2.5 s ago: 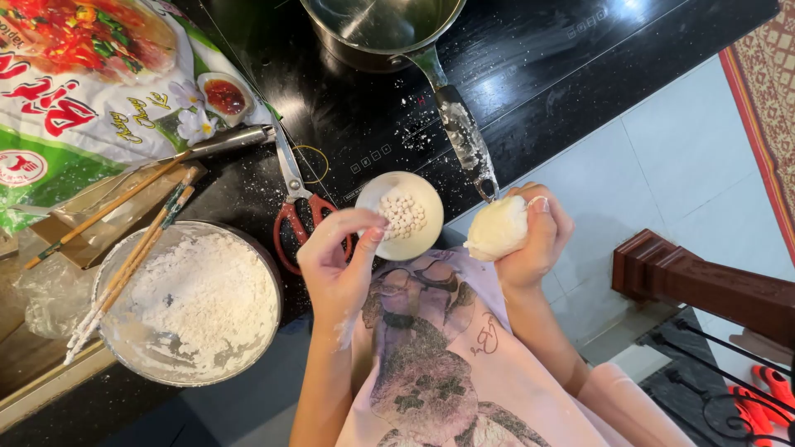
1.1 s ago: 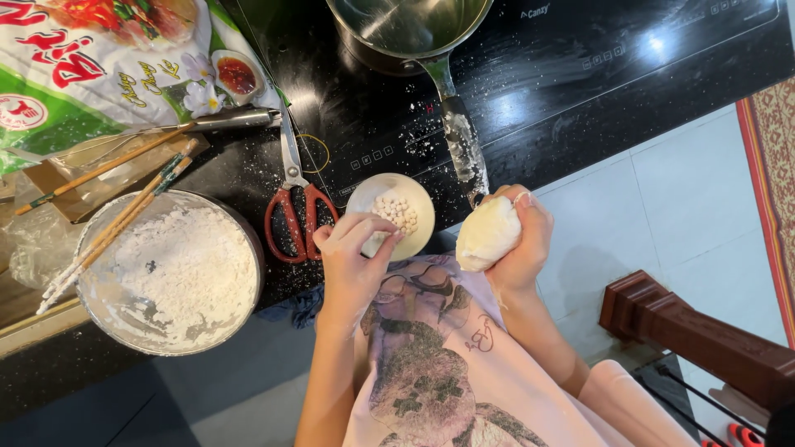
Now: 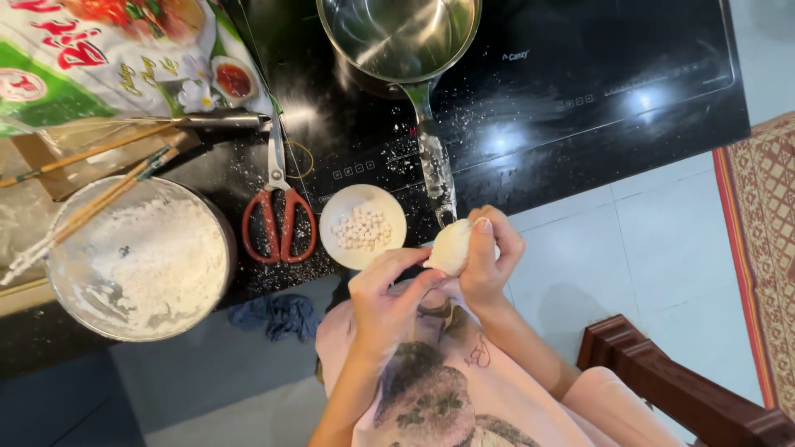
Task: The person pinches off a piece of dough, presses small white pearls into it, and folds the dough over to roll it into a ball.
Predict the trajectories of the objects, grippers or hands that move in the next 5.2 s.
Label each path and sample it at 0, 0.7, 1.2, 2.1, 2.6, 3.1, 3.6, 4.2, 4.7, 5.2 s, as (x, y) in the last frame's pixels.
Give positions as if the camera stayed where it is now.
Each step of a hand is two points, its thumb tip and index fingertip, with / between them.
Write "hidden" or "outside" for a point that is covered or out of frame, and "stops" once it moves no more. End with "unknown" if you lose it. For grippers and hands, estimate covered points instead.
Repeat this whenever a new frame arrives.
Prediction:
large lump of white dough: (453, 246) (427, 265) (411, 261) (450, 236) (449, 245) (448, 250) (455, 247) (459, 241) (436, 257) (437, 260)
left hand: (444, 280)/(431, 253) (390, 295)/(397, 279) (376, 274)/(376, 266) (329, 243)/(340, 238) (354, 241)/(366, 214) (372, 241)/(349, 199) (353, 227)/(342, 192) (353, 223)/(320, 185) (420, 292)/(409, 262) (399, 278)/(403, 275)
right hand: (483, 219)/(474, 239) (458, 242)/(448, 255) (440, 237)/(430, 248) (485, 208)/(466, 224) (485, 218)/(464, 233) (484, 223)/(463, 236) (492, 221)/(472, 238) (496, 213)/(474, 228) (467, 226)/(456, 228) (474, 229)/(453, 234)

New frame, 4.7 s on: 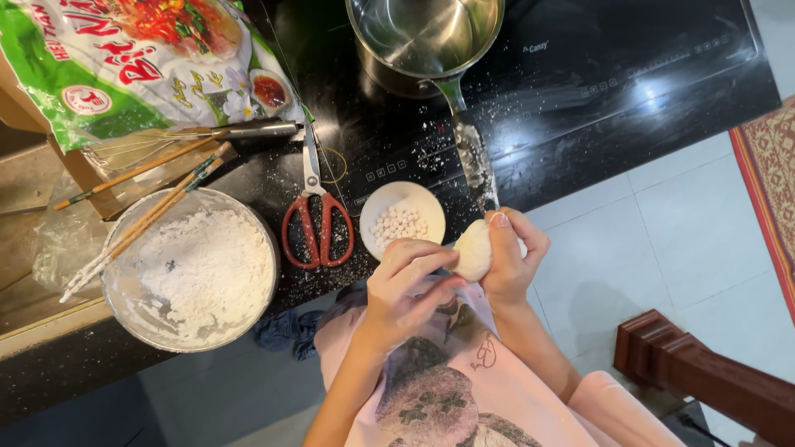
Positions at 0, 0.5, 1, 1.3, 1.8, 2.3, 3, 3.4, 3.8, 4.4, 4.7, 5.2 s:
large lump of white dough: (473, 250) (473, 254) (488, 251) (489, 247) (495, 235) (479, 236) (475, 243) (487, 241) (496, 231) (502, 222) (496, 222) (474, 236)
left hand: (463, 283)/(452, 254) (439, 273)/(444, 269) (449, 274)/(449, 260) (460, 272)/(454, 246) (459, 253)/(454, 247) (416, 237)/(410, 251) (430, 259)/(427, 255) (402, 236)/(400, 230) (426, 230)/(425, 230) (447, 233)/(447, 210) (469, 257)/(479, 227) (461, 261)/(449, 246)
right hand: (500, 219)/(488, 222) (508, 221)/(486, 228) (525, 220)/(509, 241) (524, 218)/(501, 233) (528, 205)/(510, 227) (511, 206)/(493, 225) (507, 215)/(487, 231) (525, 211)/(503, 225) (532, 201)/(517, 224) (536, 190)/(518, 211) (529, 186)/(503, 195) (509, 209)/(489, 222)

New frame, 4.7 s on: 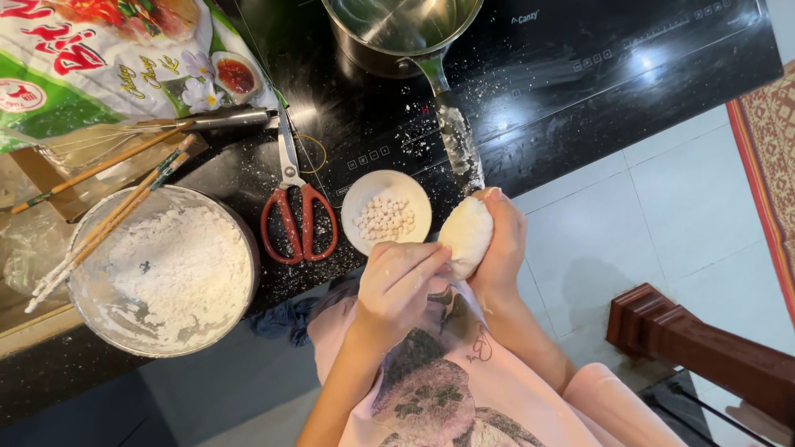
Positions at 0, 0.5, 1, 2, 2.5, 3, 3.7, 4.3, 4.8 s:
large lump of white dough: (466, 236) (444, 252) (439, 254) (468, 241) (464, 237) (448, 242) (454, 250) (466, 236) (474, 216)
left hand: (439, 276)/(445, 247) (430, 281)/(416, 266) (395, 272)/(390, 267) (436, 263)/(435, 254) (434, 260)/(433, 255) (400, 257)/(402, 252) (351, 247)/(360, 247) (382, 232)/(385, 227) (384, 212)/(392, 198)
right hand: (499, 194)/(474, 204) (479, 221)/(460, 234) (473, 220)/(456, 237) (498, 210)/(490, 227) (493, 206)/(484, 223) (475, 210)/(465, 224) (484, 219)/(470, 230) (497, 203)/(483, 218) (504, 181)/(493, 203)

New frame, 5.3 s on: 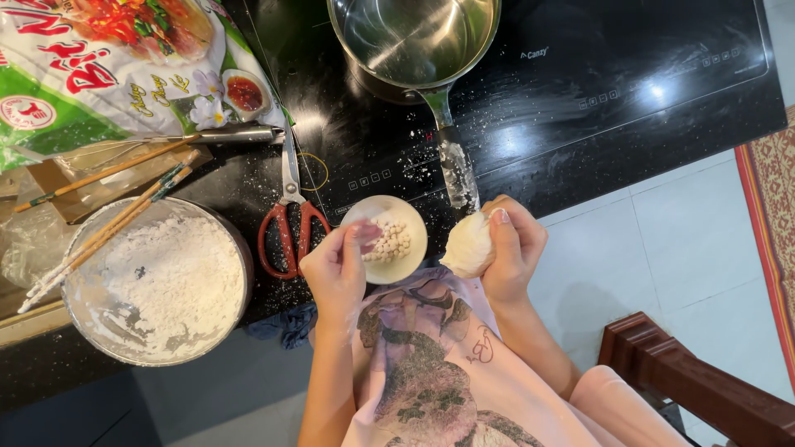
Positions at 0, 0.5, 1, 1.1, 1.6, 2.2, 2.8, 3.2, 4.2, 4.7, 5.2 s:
large lump of white dough: (468, 245) (463, 259) (482, 273) (483, 275) (475, 270) (494, 264) (525, 242) (509, 254) (461, 288) (459, 289) (468, 284)
left hand: (356, 228)/(359, 214) (378, 242)/(376, 202) (370, 238)/(376, 187) (368, 238)/(369, 186) (365, 222)/(359, 187) (480, 290)/(478, 270) (479, 257)/(484, 250) (475, 259)/(476, 256) (427, 297)/(428, 276) (433, 295)/(427, 296) (429, 289)/(438, 271)
right hand: (499, 212)/(483, 229) (495, 229)/(478, 243) (519, 249)/(500, 261) (518, 250)/(501, 262) (509, 244)/(491, 256) (527, 227)/(509, 238) (566, 213)/(545, 228) (540, 232)/(532, 243) (489, 266)/(481, 275) (484, 271)/(478, 279) (490, 263)/(488, 274)

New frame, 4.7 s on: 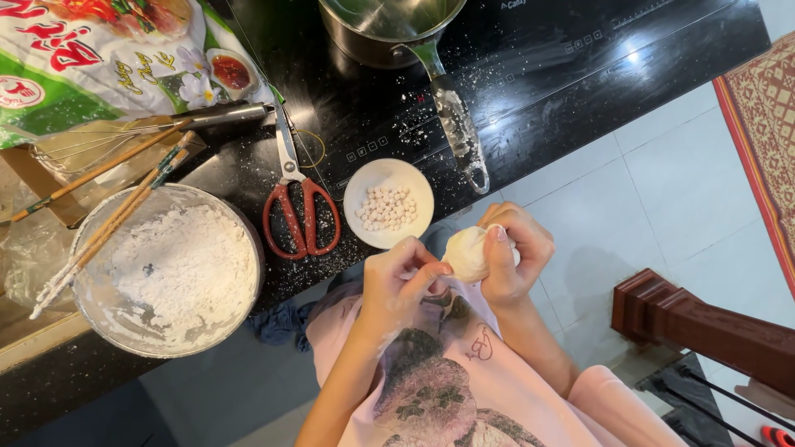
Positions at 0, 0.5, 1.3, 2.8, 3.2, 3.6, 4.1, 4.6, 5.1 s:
large lump of white dough: (470, 253) (479, 245) (507, 219) (493, 242) (482, 245) (500, 250) (537, 240) (534, 228) (544, 212)
small piece of white dough: hidden hidden hidden hidden hidden hidden (393, 242) (400, 225) (413, 219)
left hand: (443, 264)/(436, 267) (438, 256)/(446, 236) (395, 207)/(393, 205) (493, 283)/(474, 250) (465, 267)/(464, 261) (464, 275)/(460, 269) (381, 252)/(390, 233) (394, 230)/(403, 222) (408, 216)/(405, 212)
right hand: (495, 227)/(488, 239) (499, 219)/(498, 234) (537, 190)/(526, 206) (516, 210)/(517, 202) (501, 222)/(505, 219) (535, 216)/(525, 221) (581, 205)/(568, 217) (573, 191)/(559, 209) (583, 173)/(566, 190)

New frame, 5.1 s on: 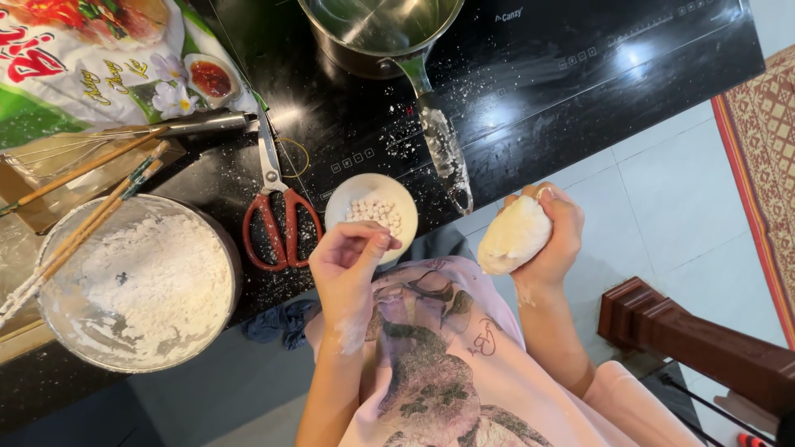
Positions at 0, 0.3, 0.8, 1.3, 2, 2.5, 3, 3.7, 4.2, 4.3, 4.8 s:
large lump of white dough: (514, 235) (520, 227) (523, 221) (509, 227) (486, 238) (481, 240) (405, 261) (363, 282) (356, 287) (353, 284) (373, 270)
left hand: (378, 236)/(376, 232) (364, 223)/(371, 223) (360, 221)/(371, 221) (368, 231)/(373, 229) (373, 229)/(370, 222) (390, 232)/(377, 193) (395, 282)/(373, 233) (336, 245)/(339, 266) (340, 270)/(339, 256) (319, 258)/(328, 227) (295, 272)/(303, 231)
right hand: (552, 197)/(536, 213) (556, 188)/(542, 202) (561, 182)/(541, 187) (542, 187)/(532, 209) (521, 198)/(508, 219) (515, 197)/(497, 204) (427, 236)/(421, 246) (370, 225)/(369, 253) (352, 251)/(338, 199) (363, 260)/(333, 198) (374, 231)/(364, 258)

